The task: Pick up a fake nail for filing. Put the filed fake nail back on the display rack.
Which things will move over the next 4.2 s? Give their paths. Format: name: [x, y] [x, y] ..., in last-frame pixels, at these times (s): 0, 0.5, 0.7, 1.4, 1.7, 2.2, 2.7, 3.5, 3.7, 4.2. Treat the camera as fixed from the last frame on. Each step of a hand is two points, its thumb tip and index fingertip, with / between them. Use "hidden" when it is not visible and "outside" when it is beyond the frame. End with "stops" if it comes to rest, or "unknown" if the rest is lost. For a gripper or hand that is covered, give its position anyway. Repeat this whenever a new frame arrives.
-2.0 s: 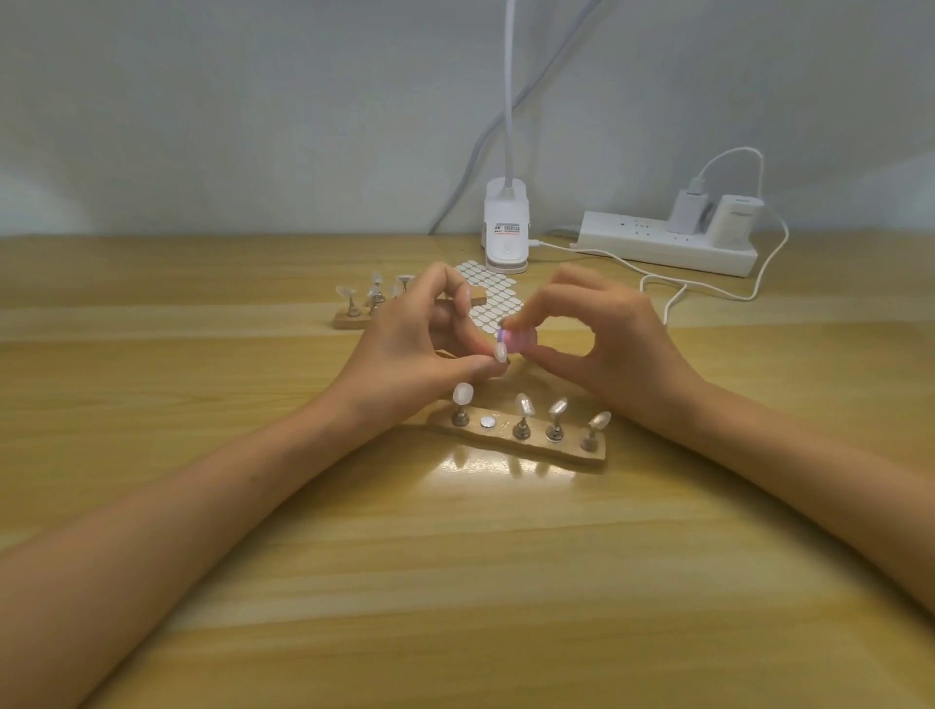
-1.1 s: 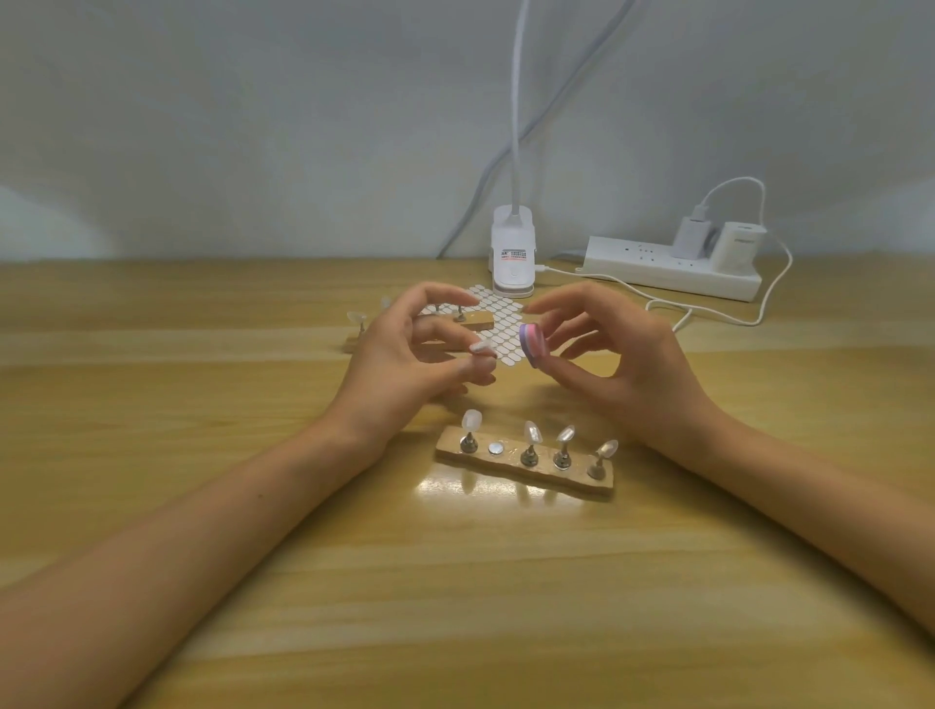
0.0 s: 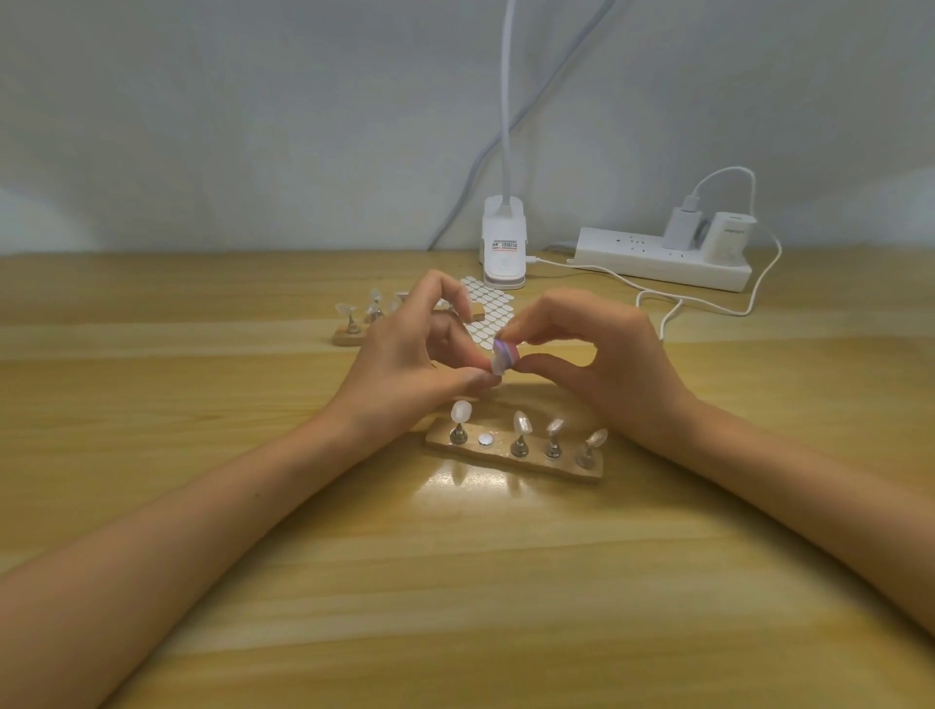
pink and purple nail buffer: [504, 354] [504, 357] [506, 359] [527, 356] hidden hidden hidden [540, 355] stops
fake nail on metal holder: [495, 370] [496, 372] [488, 375] [455, 316] [466, 386] [449, 368] [482, 358] [479, 358] [492, 352] [492, 355]
left hand: [502, 380]/[469, 326] [499, 385]/[464, 334] [500, 384]/[466, 333] [466, 330]/[435, 290] [468, 399]/[463, 339] [458, 376]/[446, 325] [485, 374]/[474, 322] [478, 369]/[472, 336] [494, 372]/[476, 321] [507, 374]/[481, 317]
right hand: [511, 362]/[513, 344] [511, 365]/[513, 347] [512, 364]/[516, 348] [510, 375]/[497, 355] [495, 444]/[482, 431] [476, 417]/[478, 416] [494, 361]/[490, 356] [492, 382]/[493, 362] [499, 356]/[498, 336] [496, 364]/[491, 346]

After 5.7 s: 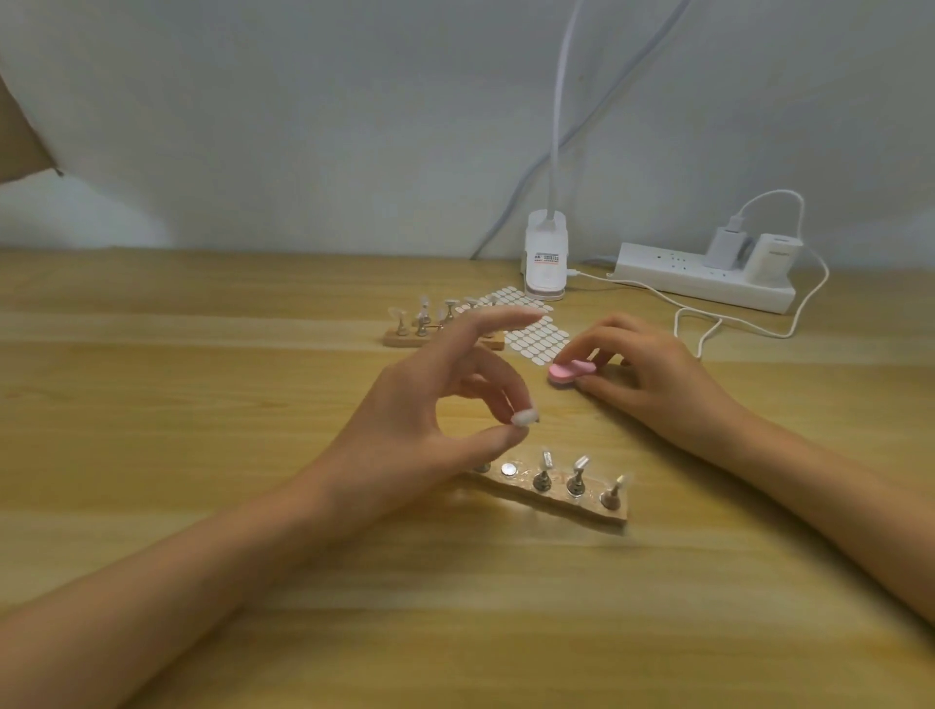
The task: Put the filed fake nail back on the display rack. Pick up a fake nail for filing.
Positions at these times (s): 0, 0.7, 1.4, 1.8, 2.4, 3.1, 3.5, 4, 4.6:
pink and purple nail buffer: [570, 373] [572, 373] [584, 353] [584, 348] [558, 354] [534, 371] stops
fake nail on metal holder: [524, 418] [501, 449] hidden hidden [479, 448] stops
fake nail on metal holder: [545, 469] [545, 469] [518, 455] [523, 458] [508, 384] [519, 396] stops
wooden nail display rack: [538, 487] [522, 482] [510, 471] stops
left hand: [536, 423]/[541, 312] [509, 459]/[517, 366] [527, 464]/[551, 347] [525, 459]/[582, 358] [519, 401]/[520, 311] [516, 401]/[520, 329] stops
right hand: [575, 381]/[561, 365] [573, 382]/[566, 370] [594, 349]/[575, 338] [594, 357]/[575, 337] [560, 357]/[551, 341] [531, 380]/[535, 369] [527, 384]/[537, 373] [536, 381]/[529, 363] [536, 384]/[526, 364]

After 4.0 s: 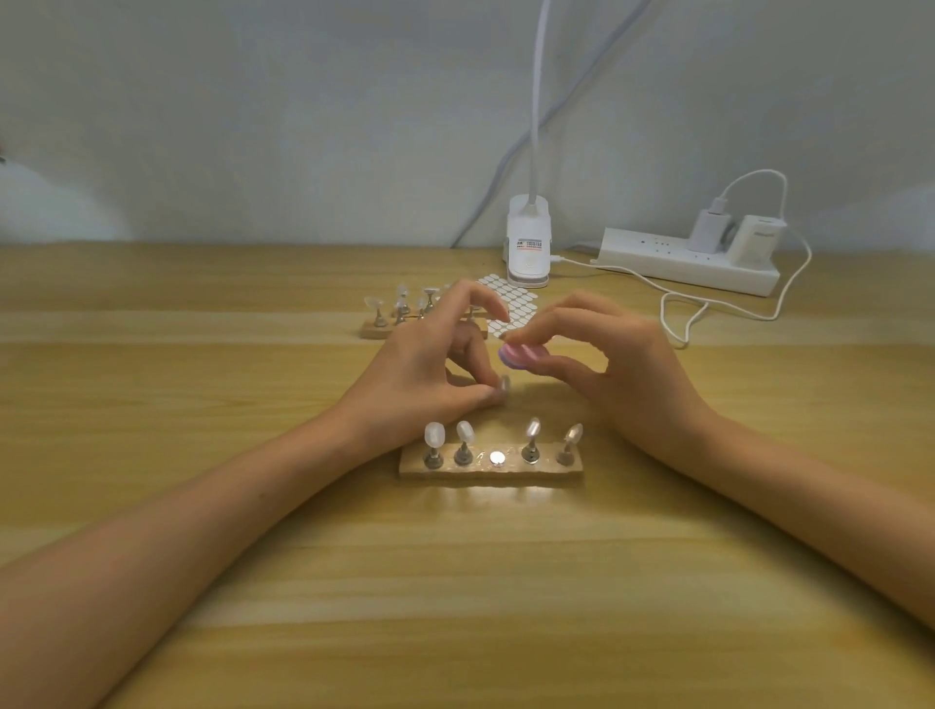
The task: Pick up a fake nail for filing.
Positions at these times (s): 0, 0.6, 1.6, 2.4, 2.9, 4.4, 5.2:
pink and purple nail buffer: [522, 355] [518, 361] [522, 358] [502, 371] [500, 374] [518, 366] [507, 381]

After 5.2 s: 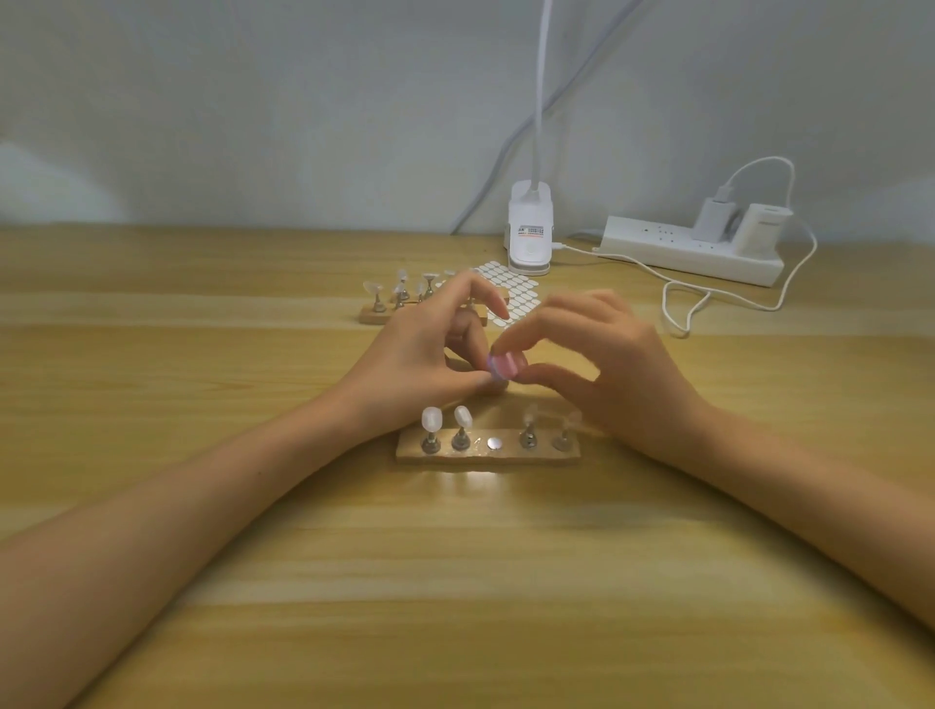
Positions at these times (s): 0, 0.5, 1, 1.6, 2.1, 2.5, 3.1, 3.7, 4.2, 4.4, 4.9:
pink and purple nail buffer: [505, 365] [505, 362] [519, 353] [510, 356] [520, 352] [510, 360] [507, 356] [516, 335] [521, 332] [516, 347] [513, 346]
right hand: [512, 362]/[509, 352] [511, 364]/[509, 354] [514, 360]/[521, 353] [513, 362]/[509, 351] [518, 361]/[526, 352] [514, 367]/[516, 358] [510, 357]/[521, 346] [520, 348]/[532, 324] [513, 337]/[526, 325] [510, 348]/[520, 340] [513, 358]/[508, 343]

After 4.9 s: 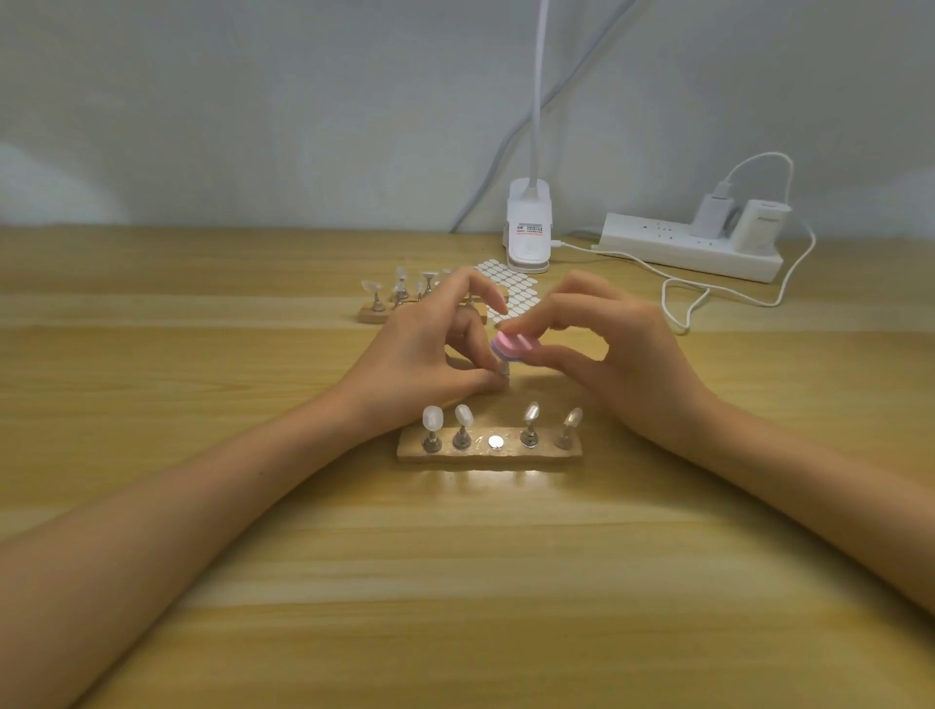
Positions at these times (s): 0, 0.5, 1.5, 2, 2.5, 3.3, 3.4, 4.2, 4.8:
pink and purple nail buffer: [513, 345] [513, 344] [521, 343] [526, 328] [518, 333] [505, 342] stops
left hand: [502, 377]/[500, 315] [504, 377]/[501, 314] [502, 383]/[502, 322] [507, 383]/[501, 302] [506, 386]/[502, 290] [508, 385]/[505, 300] stops
right hand: [514, 357]/[508, 342] [516, 355]/[503, 331] [516, 348]/[520, 336] [522, 327]/[524, 319] [523, 332]/[525, 318] [509, 345]/[510, 329] [509, 349]/[512, 333] stops

